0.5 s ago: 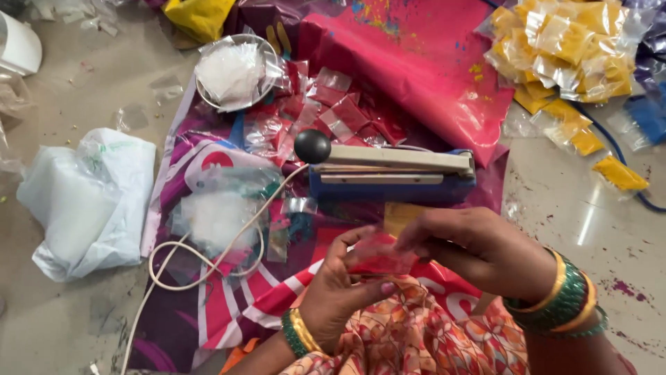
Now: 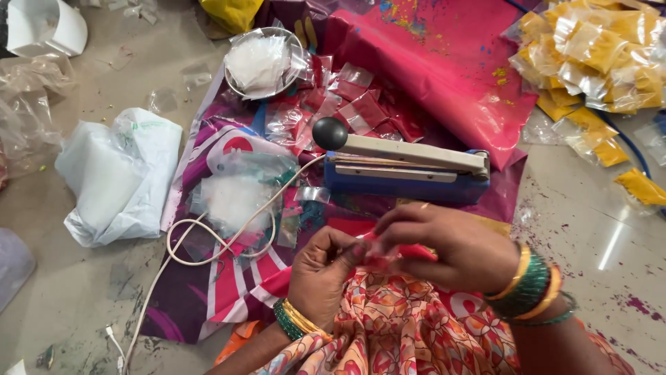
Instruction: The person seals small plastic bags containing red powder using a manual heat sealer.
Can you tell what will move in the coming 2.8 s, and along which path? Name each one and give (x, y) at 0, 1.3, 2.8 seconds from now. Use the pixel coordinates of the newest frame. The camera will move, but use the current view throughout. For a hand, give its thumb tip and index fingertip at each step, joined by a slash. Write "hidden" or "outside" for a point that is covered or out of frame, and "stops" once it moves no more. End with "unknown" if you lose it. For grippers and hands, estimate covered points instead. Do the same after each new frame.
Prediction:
small plastic bag of red powder: (393, 253) (352, 235) (398, 186)
left hand: (359, 248)/(360, 247) (334, 226)/(328, 224) (362, 122)/(341, 97)
right hand: (401, 259)/(385, 245) (359, 247)/(353, 237) (402, 187)/(404, 186)

